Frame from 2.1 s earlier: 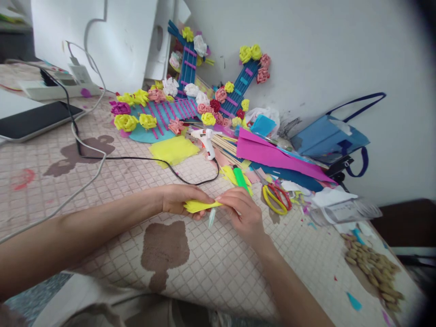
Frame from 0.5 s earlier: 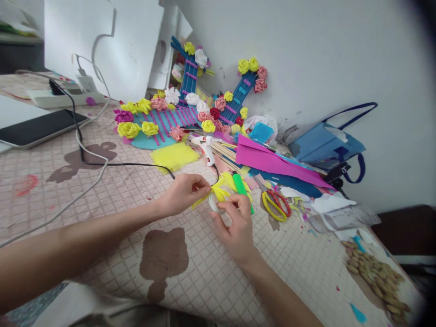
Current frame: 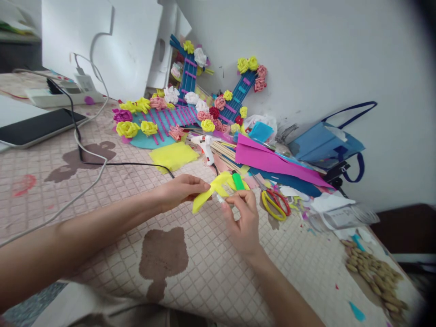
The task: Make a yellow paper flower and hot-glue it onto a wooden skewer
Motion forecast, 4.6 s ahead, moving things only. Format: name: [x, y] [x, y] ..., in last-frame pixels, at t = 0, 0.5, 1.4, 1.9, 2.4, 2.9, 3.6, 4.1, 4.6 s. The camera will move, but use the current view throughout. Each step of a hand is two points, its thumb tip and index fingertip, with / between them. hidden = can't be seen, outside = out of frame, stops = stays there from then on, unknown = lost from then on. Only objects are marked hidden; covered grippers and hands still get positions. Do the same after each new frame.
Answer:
folded yellow crepe paper petals: [210, 193] [211, 195] [215, 211] [212, 202] [212, 209] [216, 207] [214, 194] stops
small whitish spool: [220, 199] [218, 209] [211, 227] [216, 216] [210, 223] [210, 219] [214, 207] stops
left hand: [213, 188]/[209, 197] [215, 192]/[210, 201] [221, 210]/[212, 216] [217, 202]/[212, 208] [217, 208]/[211, 213] [217, 209]/[215, 209] [213, 194]/[209, 201] [213, 192]/[207, 200] [216, 200]/[214, 204]
right hand: [226, 205]/[224, 204] [227, 205]/[238, 191] [222, 205]/[220, 202] [217, 207]/[232, 181] [224, 208]/[217, 207] [221, 209]/[217, 210] [217, 213]/[221, 209] [217, 209]/[221, 218] [217, 210]/[223, 220]

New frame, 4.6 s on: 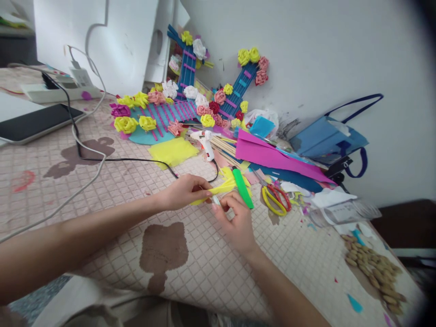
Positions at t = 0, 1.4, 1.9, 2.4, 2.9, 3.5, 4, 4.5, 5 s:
folded yellow crepe paper petals: [212, 191] [211, 184] [207, 170] [207, 168] [209, 172] [205, 163] [207, 166] [207, 171] [208, 174]
small whitish spool: [216, 202] [211, 198] [214, 196] [191, 195] hidden hidden hidden hidden hidden
scissors with yellow and red handles: [274, 196] [274, 196] [274, 196] [274, 196] [270, 195] [262, 204] [250, 198] [250, 199] [251, 202]
left hand: [215, 195]/[213, 200] [211, 187]/[207, 192] [205, 174]/[203, 177] [205, 173]/[204, 173] [208, 176]/[207, 178] [204, 166]/[204, 169] [205, 170]/[206, 173] [208, 174]/[207, 177] [209, 177]/[205, 181]
right hand: [216, 205]/[222, 215] [210, 206]/[212, 210] [210, 205]/[206, 203] [252, 187]/[250, 187] [270, 195]/[278, 197] [252, 207]/[258, 190] [242, 201]/[248, 188] [243, 199]/[248, 185] [243, 200]/[249, 183]

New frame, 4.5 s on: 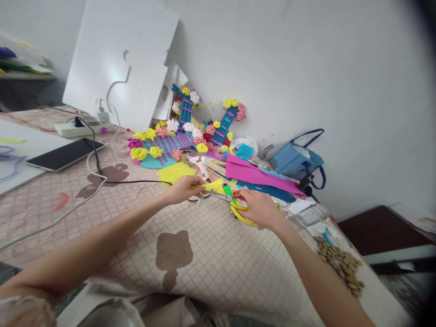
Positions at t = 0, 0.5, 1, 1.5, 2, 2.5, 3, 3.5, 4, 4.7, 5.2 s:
folded yellow crepe paper petals: [206, 187] [207, 189] [204, 184] [204, 182] [205, 181] [206, 182] [204, 184] [207, 192] [212, 203] [212, 204] [212, 208]
small whitish spool: hidden hidden [200, 201] [205, 201] [210, 198] [212, 196] [220, 190] [252, 190] hidden hidden hidden
scissors with yellow and red handles: [238, 206] [238, 207] [253, 208] [255, 211] [263, 215] stops
left hand: [207, 189]/[206, 192] [208, 192]/[205, 195] [206, 189]/[202, 191] [208, 193]/[204, 188] [210, 193]/[204, 188] [208, 192]/[203, 189] [212, 195]/[204, 193] [212, 195]/[209, 200] [213, 202]/[211, 210] [210, 207]/[208, 210] [216, 205]/[208, 212]
right hand: [233, 207]/[237, 197] [233, 208]/[237, 196] [245, 207]/[251, 200] [245, 203]/[244, 199] [201, 205]/[208, 193] [202, 202]/[210, 192] [218, 196]/[224, 183] [246, 189]/[248, 187] [219, 199]/[214, 199] [216, 200]/[216, 200] [214, 201]/[216, 203]

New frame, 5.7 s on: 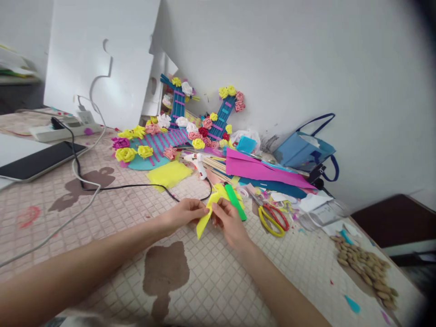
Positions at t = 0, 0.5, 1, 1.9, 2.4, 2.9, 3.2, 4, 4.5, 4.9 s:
folded yellow crepe paper petals: [208, 212] [209, 212] [208, 214] [206, 208] [206, 199] [205, 205] stops
left hand: [213, 210]/[206, 217] [214, 211]/[208, 219] [213, 214]/[204, 218] [209, 204]/[204, 209] [207, 197]/[205, 201] [208, 200]/[207, 202] [208, 202]/[207, 204] stops
right hand: [212, 204]/[213, 209] [211, 206]/[212, 213] [215, 202]/[213, 211] [202, 214]/[207, 222] [204, 218]/[210, 225] [210, 211]/[211, 204] [208, 214]/[210, 203] [209, 218]/[216, 195] [211, 215]/[216, 194] [213, 215]/[213, 196]

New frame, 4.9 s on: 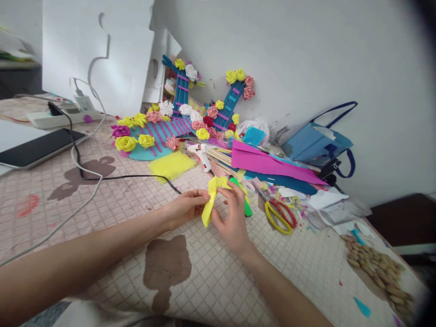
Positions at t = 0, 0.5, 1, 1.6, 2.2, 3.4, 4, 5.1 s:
folded yellow crepe paper petals: [211, 200] [213, 202] [213, 202] [210, 204] [209, 204] [208, 207] stops
left hand: [214, 198]/[208, 200] [214, 200]/[209, 200] [213, 201]/[210, 199] [204, 209]/[210, 208] [204, 209]/[206, 211] [203, 208]/[210, 202] [206, 207]/[204, 209] [207, 211]/[204, 216]
right hand: [217, 210]/[218, 191] [218, 208]/[214, 198] [219, 206]/[213, 202] [215, 207]/[210, 207] [213, 208]/[210, 208] [212, 209]/[209, 209] [212, 209]/[209, 211] [212, 211]/[211, 216]

